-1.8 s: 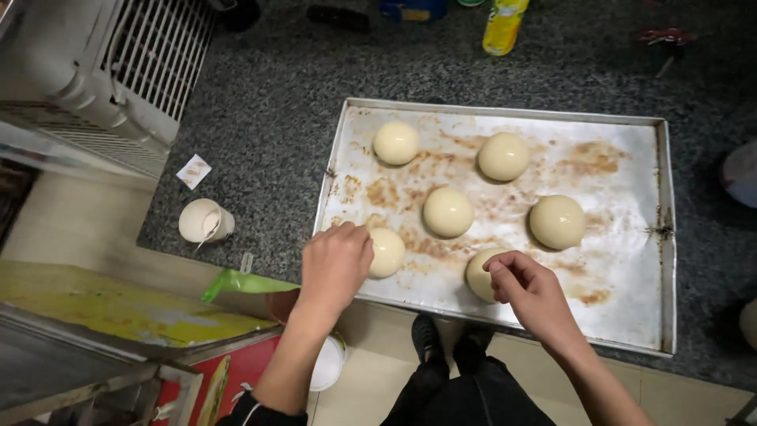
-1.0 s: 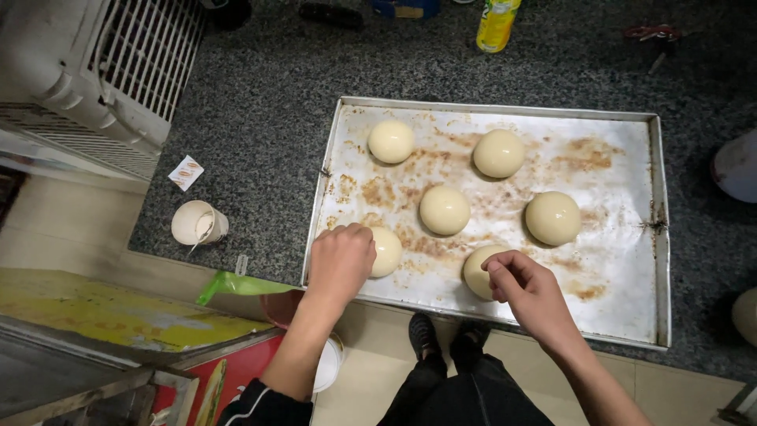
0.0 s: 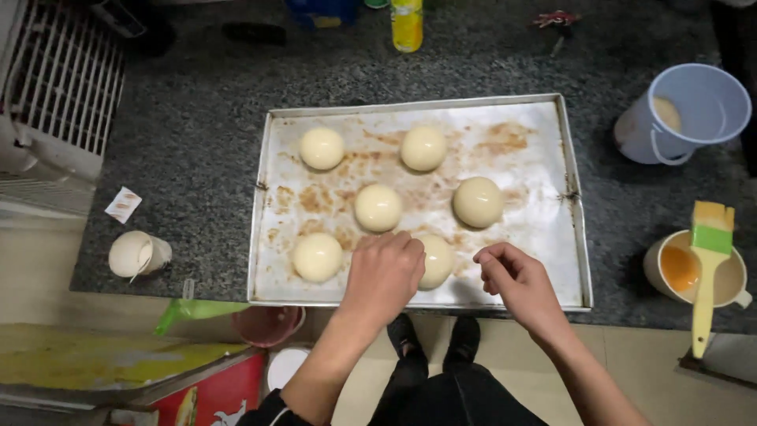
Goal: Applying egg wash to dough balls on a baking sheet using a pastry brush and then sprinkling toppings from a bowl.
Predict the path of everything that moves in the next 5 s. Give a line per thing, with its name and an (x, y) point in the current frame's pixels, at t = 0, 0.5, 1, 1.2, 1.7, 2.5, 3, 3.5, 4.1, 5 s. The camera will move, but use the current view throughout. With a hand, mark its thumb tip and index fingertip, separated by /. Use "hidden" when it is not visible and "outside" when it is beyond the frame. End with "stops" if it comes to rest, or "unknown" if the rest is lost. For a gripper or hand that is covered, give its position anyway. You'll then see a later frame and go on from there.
light blue plastic bucket of sesame seeds: (683, 115) (683, 115) (683, 115) (683, 115) (683, 115) hidden hidden (528, 136) (425, 192) (456, 182)
left hand: (420, 254)/(411, 264) (426, 253)/(419, 264) (427, 255)/(422, 262) (423, 259)/(419, 265) (403, 247)/(402, 243) (204, 332)/(206, 333) (181, 311)/(180, 314) (199, 309)/(199, 304) (397, 196)/(400, 197) (290, 116)/(294, 116)
right hand: (485, 258)/(475, 263) (494, 263)/(484, 269) (500, 263)/(489, 269) (502, 264)/(492, 269) (516, 255)/(505, 260) unknown

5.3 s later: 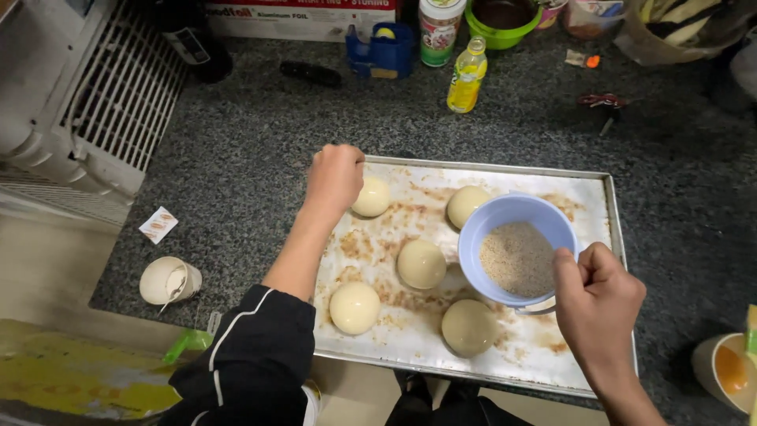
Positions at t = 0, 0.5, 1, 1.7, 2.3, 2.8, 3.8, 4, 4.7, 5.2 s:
light blue plastic bucket of sesame seeds: (517, 252) (496, 269) (535, 309) (644, 304) (651, 311) (652, 339) (736, 374) (743, 376) (630, 383) (559, 390)
left hand: (351, 164)/(360, 170) (404, 188)/(415, 178) (508, 303)/(505, 309) (470, 172)/(477, 170) (470, 178)/(480, 172) (565, 319)/(564, 328) (529, 252)/(543, 243) (527, 252)/(538, 242) (554, 351)/(553, 359) (518, 336)/(520, 332)
right hand: (565, 253)/(590, 293) (546, 268)/(568, 310) (557, 304)/(586, 341) (667, 307)/(703, 351) (671, 313)/(708, 358) (657, 333)/(688, 376) (741, 367)/outside (746, 367)/outside (637, 364)/(678, 410) (585, 368)/(621, 411)

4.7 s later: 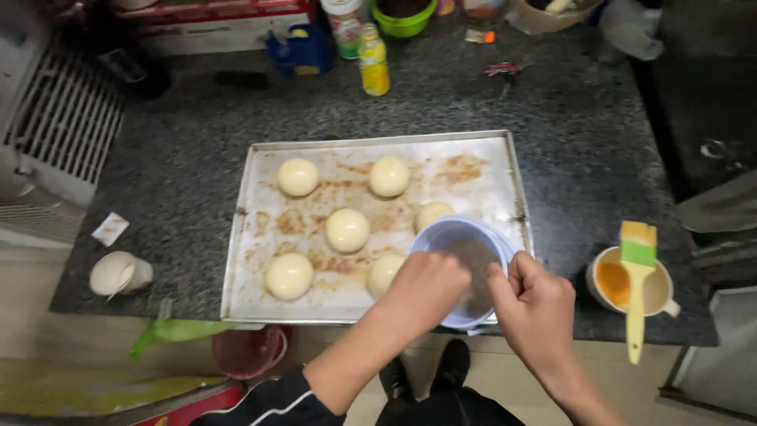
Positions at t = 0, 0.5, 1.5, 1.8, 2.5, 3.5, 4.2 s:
light blue plastic bucket of sesame seeds: (461, 271) (416, 285) (428, 282) (414, 289) (360, 321) (375, 318) (399, 332)
left hand: (451, 282)/(452, 289) (391, 258)/(397, 258) (315, 206)/(327, 195) (352, 235)/(358, 221) (353, 327)/(360, 323) (249, 261)/(258, 257) (414, 335)/(414, 340)
right hand: (496, 269)/(525, 299) (455, 280)/(480, 308) (467, 278)/(493, 309) (452, 285)/(479, 315) (390, 314)/(415, 340) (411, 307)/(437, 336) (432, 324)/(464, 351)

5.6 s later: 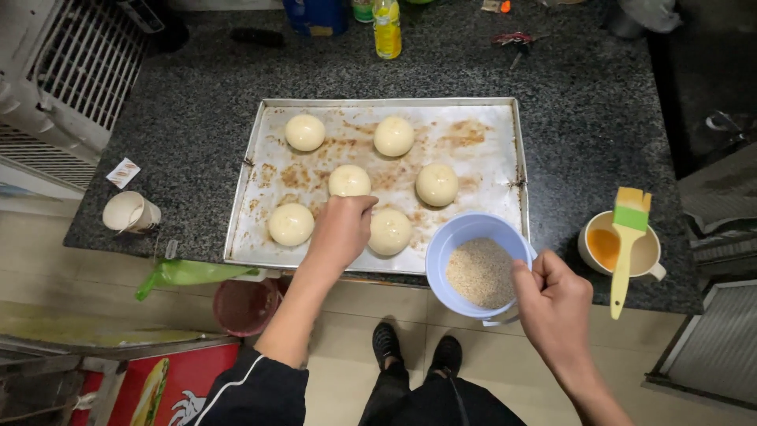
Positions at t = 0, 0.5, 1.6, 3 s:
light blue plastic bucket of sesame seeds: (479, 266) (466, 259) (606, 119) (595, 114)
metal baking tray with dough balls: (383, 185) (383, 185) (383, 185) (368, 225)
left hand: (365, 212)/(377, 203) (454, 299)/(476, 292) (346, 226)/(341, 243) (223, 190)/(223, 198)
right hand: (520, 264)/(547, 296) (500, 258)/(525, 282) (606, 139)/(606, 136) (433, 295)/(424, 301)

